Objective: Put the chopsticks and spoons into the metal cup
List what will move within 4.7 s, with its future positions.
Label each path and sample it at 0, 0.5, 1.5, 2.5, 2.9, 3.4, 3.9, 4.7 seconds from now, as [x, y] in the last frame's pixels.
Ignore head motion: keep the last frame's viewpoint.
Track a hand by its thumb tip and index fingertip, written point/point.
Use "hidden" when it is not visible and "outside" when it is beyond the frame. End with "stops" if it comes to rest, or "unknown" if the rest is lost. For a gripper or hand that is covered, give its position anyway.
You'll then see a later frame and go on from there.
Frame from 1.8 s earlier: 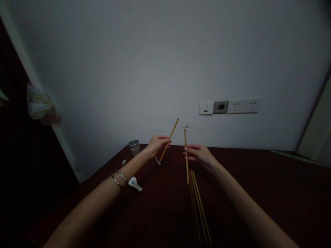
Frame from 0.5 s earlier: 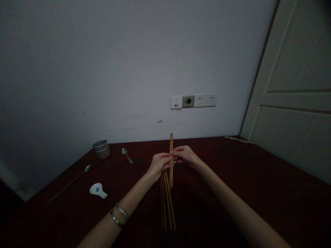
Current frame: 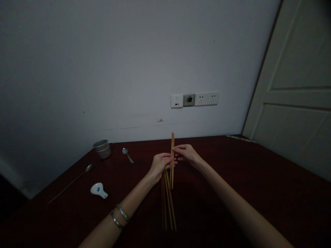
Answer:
light wooden chopstick: [172, 161] [174, 163] [176, 190] [175, 192] [174, 194] [173, 194] stops
light wooden chopstick: [173, 161] [175, 163] [177, 190] [176, 192] [175, 193] [174, 194] stops
left hand: [175, 157]/[173, 156] [177, 160]/[175, 158] [163, 171]/[163, 173] [164, 172]/[163, 172] [164, 173]/[164, 173] [165, 173]/[164, 173] [165, 172]/[164, 172] [157, 152]/[155, 155]
right hand: [172, 149]/[173, 150] [173, 148]/[174, 150] [171, 176]/[173, 173] [169, 176]/[174, 176] [166, 178]/[173, 176] [165, 178]/[171, 176] [166, 178]/[172, 176] [186, 154]/[186, 158]

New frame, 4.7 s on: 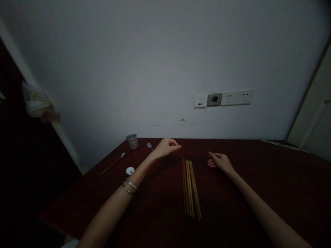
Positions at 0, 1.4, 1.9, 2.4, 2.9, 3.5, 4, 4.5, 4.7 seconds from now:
long-handled metal spoon: [114, 163] hidden hidden [113, 155] [143, 142] [187, 142] [187, 144] [194, 135] [198, 141]
right hand: [209, 153]/[208, 157] [209, 157]/[209, 161] [210, 158]/[209, 161] [209, 157]/[208, 160] [203, 154]/[202, 156] [184, 155]/[185, 151] [186, 155]/[188, 155] [201, 144]/[201, 144] [204, 145]/[202, 147]

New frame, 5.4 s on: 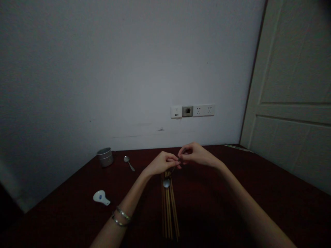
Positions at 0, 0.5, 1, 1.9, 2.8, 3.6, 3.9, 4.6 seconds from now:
long-handled metal spoon: [174, 168] [175, 168] [181, 177] [180, 189] [179, 193] stops
left hand: [180, 163]/[182, 165] [180, 160]/[181, 164] [169, 153]/[171, 155] [158, 159]/[160, 161] [156, 164]/[159, 165] [156, 164]/[159, 166] [156, 165]/[159, 166] [156, 145]/[159, 145]
right hand: [181, 158]/[178, 159] [180, 145]/[180, 146] [180, 151]/[180, 153] [174, 166]/[175, 167] [172, 172]/[174, 172] [172, 175]/[173, 175] [172, 170]/[174, 171] [187, 166]/[188, 163]

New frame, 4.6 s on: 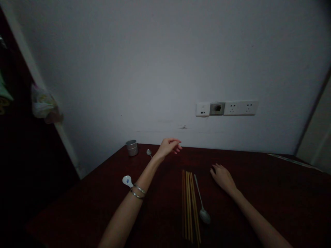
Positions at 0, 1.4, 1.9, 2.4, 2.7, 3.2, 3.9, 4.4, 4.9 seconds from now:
short metal spoon: [151, 155] [154, 157] [163, 142] [191, 151] [194, 156] [202, 167] [208, 187] [208, 194] [208, 195]
left hand: [179, 142]/[181, 143] [151, 157]/[151, 158] [165, 142]/[164, 142] [193, 149]/[192, 149] [197, 155]/[196, 154] [205, 166]/[204, 166] [182, 154]/[183, 158] [180, 155]/[181, 160] [178, 156]/[180, 161]
right hand: [211, 169]/[212, 166] [211, 169]/[212, 166] [211, 169]/[212, 166] [212, 168]/[212, 165] [212, 167]/[210, 163] [202, 146]/[201, 146] [200, 166]/[202, 166] [200, 174]/[202, 174] [200, 175]/[201, 175]

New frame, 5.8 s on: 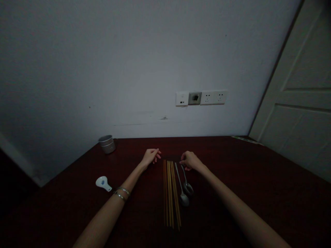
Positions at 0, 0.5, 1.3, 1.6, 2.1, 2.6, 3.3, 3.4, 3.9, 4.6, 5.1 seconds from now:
white ceramic soup spoon: [103, 183] [103, 183] [103, 183] [103, 183] [105, 187] [121, 171] [176, 150] [180, 152] [185, 161] [193, 167] [192, 173]
left hand: [159, 149]/[161, 154] [157, 150]/[159, 154] [140, 157]/[144, 158] [102, 185]/[113, 181] [104, 194]/[112, 190] [127, 168]/[127, 169] [180, 139]/[175, 140] [183, 141]/[179, 143] [190, 150]/[185, 149] [179, 165]/[177, 164] [180, 170]/[179, 169]
right hand: [180, 164]/[181, 162] [185, 154]/[187, 159] [189, 154]/[188, 158] [189, 156]/[188, 159] [189, 156]/[188, 158] [188, 155]/[188, 159] [187, 154]/[188, 158] [187, 153]/[188, 157] [185, 140]/[183, 140] [190, 149]/[191, 152] [188, 157]/[188, 158]

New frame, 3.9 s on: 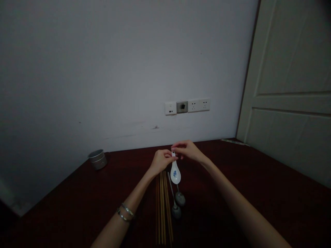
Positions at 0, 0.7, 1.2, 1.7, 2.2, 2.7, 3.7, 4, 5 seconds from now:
white ceramic soup spoon: [175, 170] [185, 176] [185, 182] stops
metal cup: [98, 159] [98, 159] [98, 159] [98, 159] [98, 159] [98, 159] [96, 161] [100, 159] [110, 152]
left hand: [178, 158]/[174, 158] [170, 175]/[169, 174] [172, 180]/[171, 179] [174, 174]/[171, 177] [173, 175]/[172, 178] [177, 161]/[177, 148] [96, 157]/[83, 157] unknown
right hand: [173, 149]/[172, 150] [180, 158]/[182, 160] [179, 165]/[180, 167] [179, 166]/[180, 168] [179, 164]/[181, 169] [189, 161]/[191, 155] stops

